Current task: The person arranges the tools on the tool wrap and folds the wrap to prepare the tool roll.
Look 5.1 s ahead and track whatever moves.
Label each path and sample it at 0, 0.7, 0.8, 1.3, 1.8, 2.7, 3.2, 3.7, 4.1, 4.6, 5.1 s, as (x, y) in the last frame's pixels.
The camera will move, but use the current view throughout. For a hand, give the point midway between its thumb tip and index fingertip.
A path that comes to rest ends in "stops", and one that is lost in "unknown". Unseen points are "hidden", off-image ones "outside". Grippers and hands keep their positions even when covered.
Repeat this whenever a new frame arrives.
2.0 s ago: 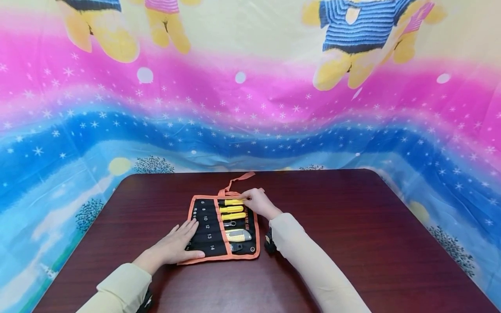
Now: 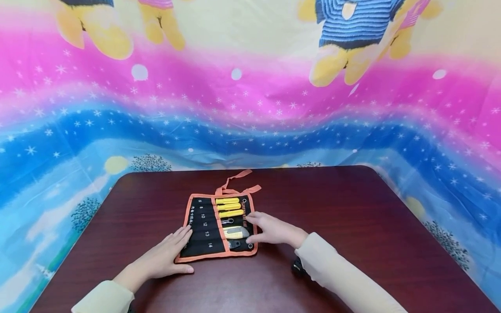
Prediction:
black tool wrap with orange trim: (219, 226) (219, 225) (219, 225) (219, 220) (220, 217) (220, 215) (221, 215) (220, 215) (220, 213) (220, 212) hidden
left hand: (196, 250) (193, 247) (191, 246) (189, 243) (188, 225) (193, 210) (193, 228) (192, 225) (189, 213) (190, 199) unknown
right hand: (247, 230) (250, 238) (251, 238) (253, 243) (256, 227) (250, 213) (248, 224) (250, 222) (253, 218) (254, 205) unknown

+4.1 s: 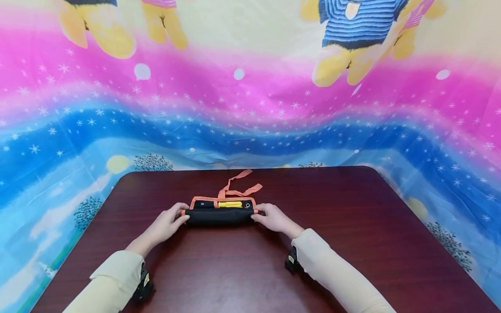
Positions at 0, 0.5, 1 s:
left hand: (190, 213) (192, 199) unknown
right hand: (254, 218) (256, 205) unknown

